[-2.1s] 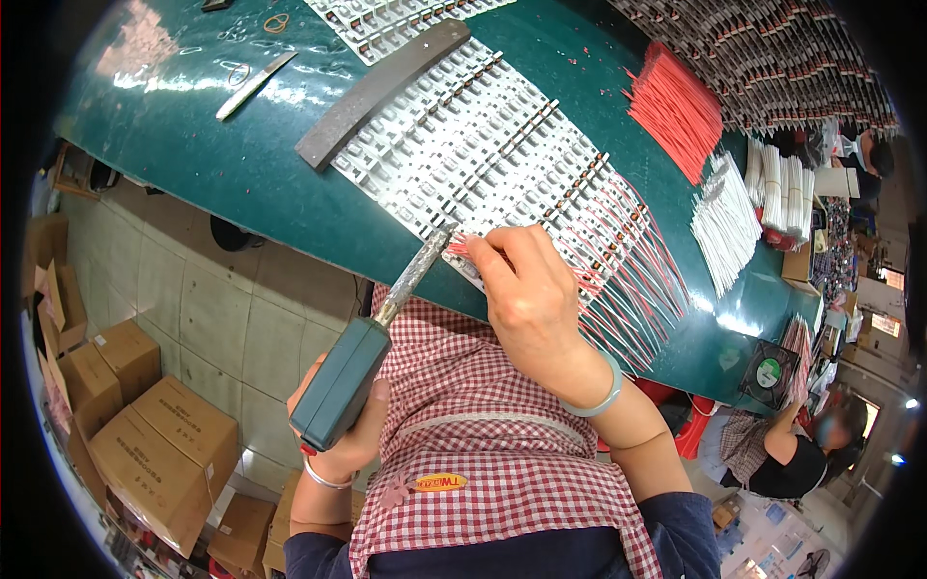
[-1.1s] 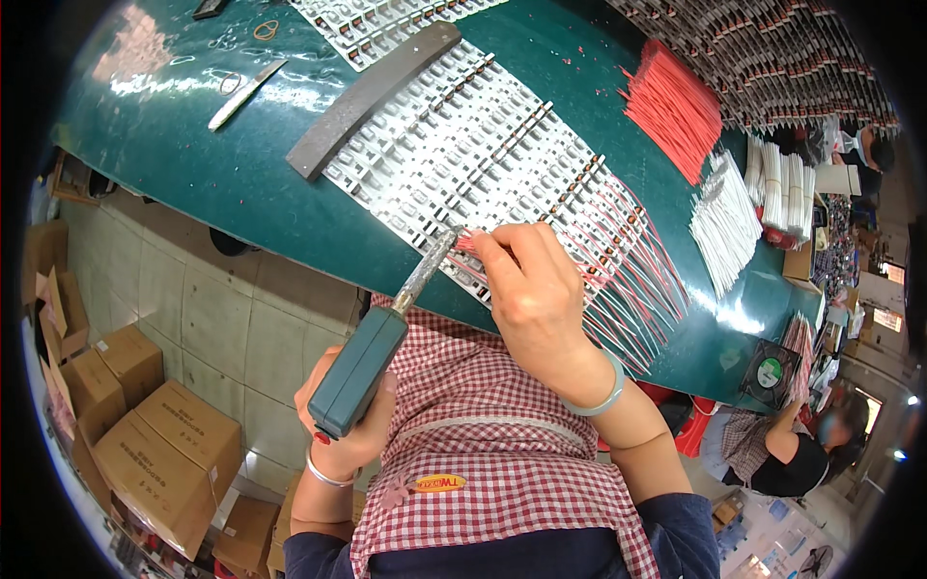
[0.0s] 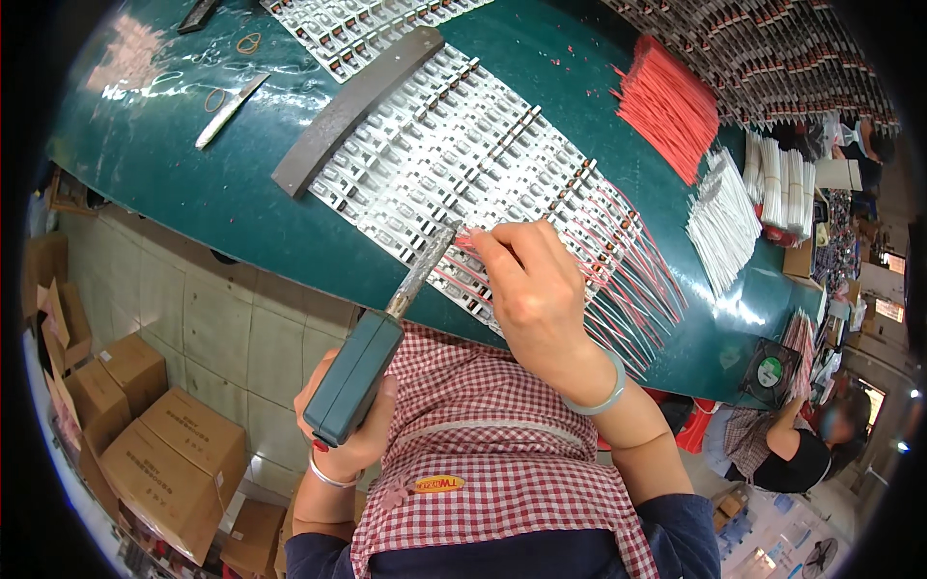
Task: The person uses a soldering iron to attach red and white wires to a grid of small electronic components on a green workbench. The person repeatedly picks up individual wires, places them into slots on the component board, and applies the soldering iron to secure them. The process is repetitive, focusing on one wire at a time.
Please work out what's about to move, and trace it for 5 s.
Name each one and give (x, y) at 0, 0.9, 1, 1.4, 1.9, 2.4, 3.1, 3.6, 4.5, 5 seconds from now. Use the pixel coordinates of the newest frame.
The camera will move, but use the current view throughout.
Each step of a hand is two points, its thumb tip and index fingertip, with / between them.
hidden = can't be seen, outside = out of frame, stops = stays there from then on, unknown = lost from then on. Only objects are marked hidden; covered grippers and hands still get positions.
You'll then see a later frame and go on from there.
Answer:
dark green soldering gun: (362, 360) (356, 365) (357, 363) (369, 351) (372, 350) (362, 350) (377, 341) (364, 346) (382, 330) (371, 335)
small bunch of red wires: (465, 240) (466, 240) (471, 234) (474, 229) (476, 231) (487, 220) (487, 214) (486, 215) (496, 204) (497, 205)
left hand: (386, 382)/(375, 364) (383, 384)/(370, 363) (383, 383)/(371, 362) (389, 375)/(379, 353) (389, 374)/(379, 354) (390, 373)/(376, 347) (397, 366)/(386, 341) (392, 368)/(382, 345) (401, 354)/(392, 324) (399, 357)/(388, 331)
right hand: (493, 269)/(483, 233) (492, 271)/(483, 234) (498, 267)/(491, 231) (504, 259)/(497, 223) (500, 257)/(494, 224) (515, 252)/(508, 213) (510, 244)/(506, 213) (510, 245)/(505, 215) (522, 239)/(515, 204) (520, 240)/(516, 205)

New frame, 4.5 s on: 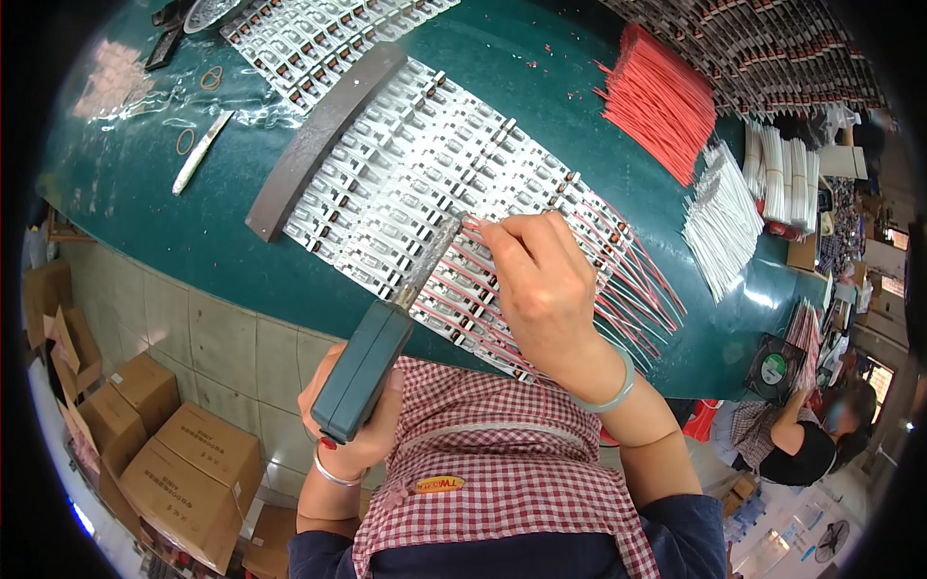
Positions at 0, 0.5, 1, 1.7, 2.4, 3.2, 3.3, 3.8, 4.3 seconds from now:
dark green soldering gun: (371, 355) (360, 360) (366, 355) (382, 342) (375, 339) (376, 333) (366, 341) (378, 329) (342, 342)
small bunch of red wires: (472, 224) (473, 225) (482, 217) (485, 211) (500, 202) (497, 199) stops
left hand: (391, 376)/(379, 350) (389, 379)/(376, 356) (391, 374)/(378, 350) (400, 365)/(390, 343) (400, 364)/(387, 338) (401, 359)/(387, 332) (398, 364)/(379, 334) (402, 354)/(386, 329) (382, 362)/(358, 331)
right hand: (502, 258)/(491, 224) (500, 260)/(493, 225) (507, 249)/(504, 217) (508, 244)/(503, 214) (521, 235)/(516, 207) (523, 231)/(513, 202) (522, 232)/(515, 203) (514, 234)/(509, 202) (510, 239)/(506, 206)

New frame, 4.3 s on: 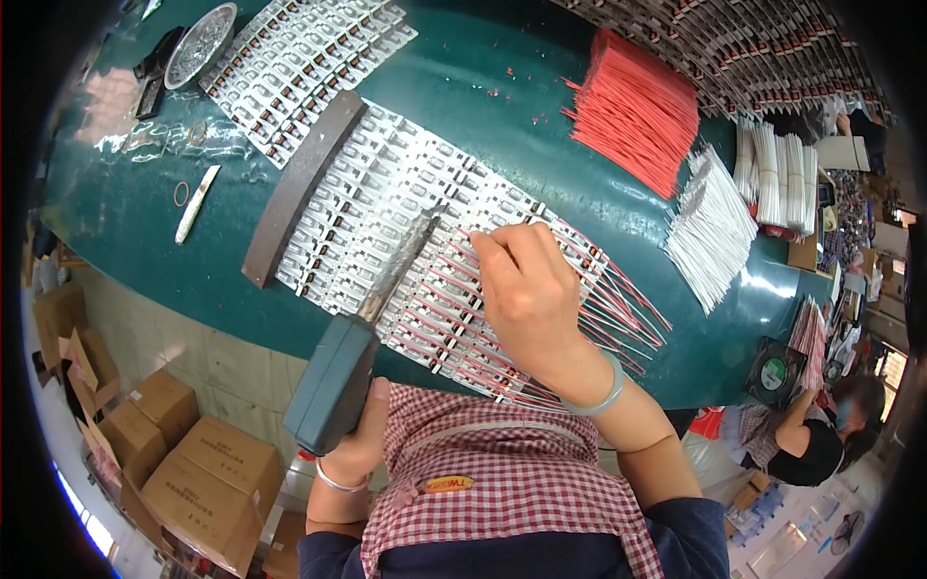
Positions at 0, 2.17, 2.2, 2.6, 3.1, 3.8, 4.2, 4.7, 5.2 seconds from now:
dark green soldering gun: (340, 368) (102, 146) (102, 152) (137, 268) (183, 304) (271, 328) (347, 333) (363, 336) (360, 336)
small bunch of red wires: hidden hidden hidden hidden (615, 132) (556, 169) (480, 220) (473, 223) (472, 225)
left hand: (377, 383)/(354, 358) (131, 155)/(125, 155) (139, 150)/(133, 150) (183, 286)/(165, 260) (243, 324)/(206, 287) (334, 357)/(294, 310) (380, 365)/(356, 333) (391, 363)/(372, 338) (388, 363)/(369, 337)
right hand: (488, 267)/(481, 237) (597, 202)/(600, 183) (615, 191)/(619, 171) (598, 162)/(603, 151) (621, 156)/(617, 142) (576, 200)/(561, 176) (501, 247)/(488, 218) stops

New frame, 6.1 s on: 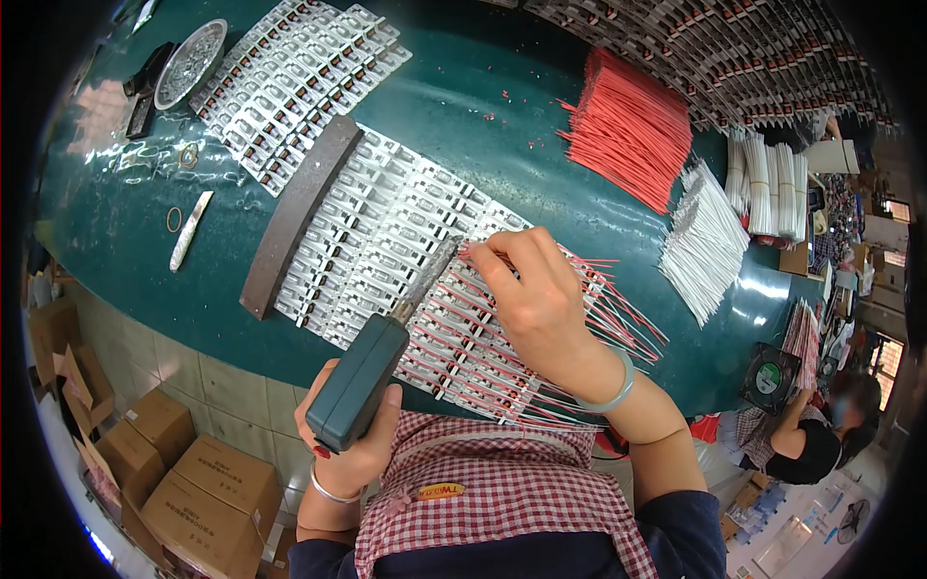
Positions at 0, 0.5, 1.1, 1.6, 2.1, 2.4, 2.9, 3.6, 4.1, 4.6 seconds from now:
dark green soldering gun: (365, 366) (354, 374) (365, 361) (378, 353) (359, 364) (366, 350) (387, 336) (367, 340) (388, 323) (382, 322)
small bunch of red wires: (468, 250) (470, 249) (478, 238) (476, 235) (476, 234) (488, 223) (485, 222) (490, 219) (491, 212) (492, 211)
left hand: (391, 391)/(374, 368) (385, 396)/(368, 377) (394, 385)/(375, 360) (399, 378)/(385, 358) (394, 385)/(372, 355) (397, 375)/(378, 347) (406, 362)/(394, 344) (402, 364)/(381, 338) (411, 352)/(400, 329) (409, 349)/(397, 329)
right hand: (490, 278)/(483, 247) (491, 280)/(482, 246) (506, 269)/(495, 237) (496, 264)/(490, 236) (496, 264)/(492, 235) (512, 257)/(503, 222) (508, 256)/(501, 223) (511, 255)/(506, 220) (514, 248)/(507, 211) (515, 245)/(507, 210)

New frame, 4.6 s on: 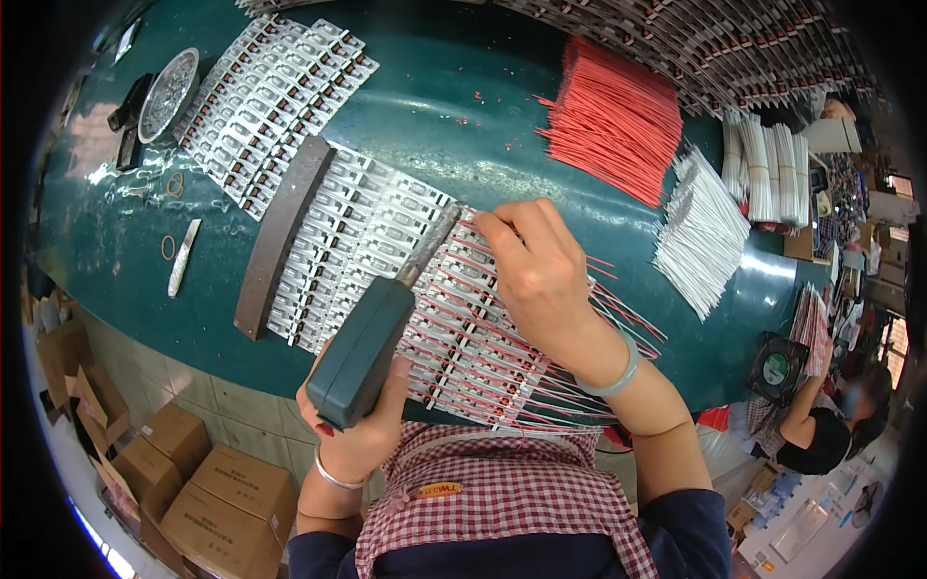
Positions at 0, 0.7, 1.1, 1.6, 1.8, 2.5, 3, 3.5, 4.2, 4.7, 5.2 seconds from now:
dark green soldering gun: (369, 337) (308, 351) (316, 357) (311, 371) (305, 382) (301, 442) (354, 449) (362, 443) (356, 447) (364, 441) (356, 446)
small bunch of red wires: (471, 219) (609, 187) (620, 203) stops
small bunch of white wires: hidden hidden (697, 222) (700, 212) (690, 201) (463, 335) (401, 360) (401, 357) (404, 349) stops
left hand: (397, 362)/(383, 343) (361, 373)/(323, 336) (365, 376)/(329, 340) (364, 394)/(326, 360) (359, 402)/(320, 370) (349, 452)/(314, 424) (380, 459)/(365, 449) stops
right hand: (498, 251)/(486, 216) (628, 209)/(627, 187) (691, 228)/(698, 213) (710, 224)/(705, 209) (706, 226)/(699, 211) (502, 349)/(472, 334) (427, 367)/(407, 359) (435, 375)/(410, 354) (439, 368)/(416, 347) stops

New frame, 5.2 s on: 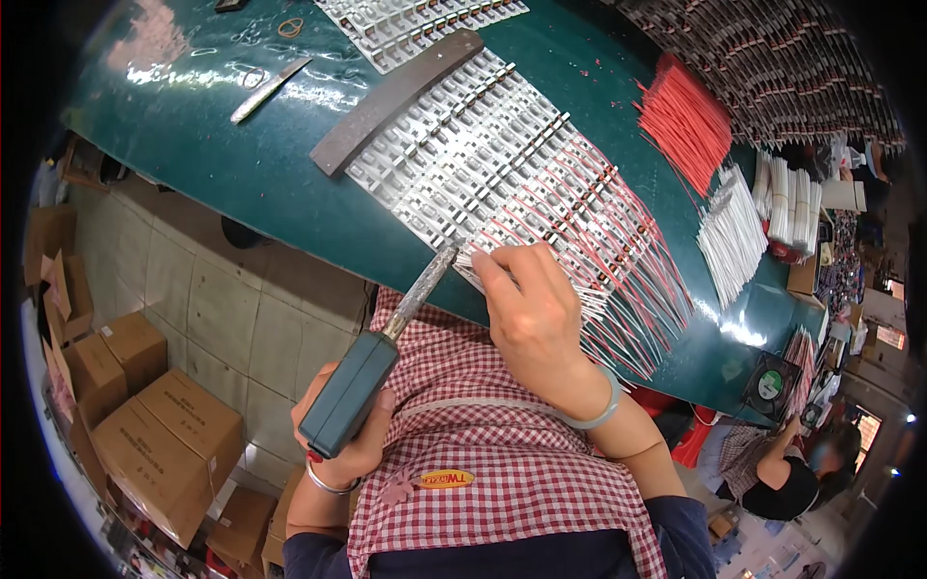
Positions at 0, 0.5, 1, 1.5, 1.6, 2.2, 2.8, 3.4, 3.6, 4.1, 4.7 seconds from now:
dark green soldering gun: (358, 378) (372, 365) (351, 377) (370, 361) (373, 358) (357, 370) (378, 350) (360, 365) (362, 360) (386, 340) (367, 351)
small bunch of white wires: (468, 258) (476, 248) (478, 247) (489, 235) (488, 235) (487, 238) (495, 229) (494, 230) (500, 225) (504, 220) (504, 218)
left hand: (385, 397)/(372, 377) (390, 388)/(380, 366) (383, 392)/(373, 376) (393, 384)/(382, 360) (393, 382)/(384, 360) (388, 384)/(377, 366) (397, 373)/(387, 352) (389, 379)/(378, 358) (393, 373)/(382, 351) (404, 363)/(396, 343) (396, 366)/(385, 342)
right hand: (495, 289)/(484, 255) (497, 276)/(493, 247) (497, 278)/(494, 247) (514, 273)/(506, 236) (512, 272)/(505, 236) (509, 275)/(503, 239) (519, 264)/(513, 230) (517, 267)/(511, 230) (522, 264)/(519, 226) (525, 256)/(521, 222) (527, 258)/(523, 221)

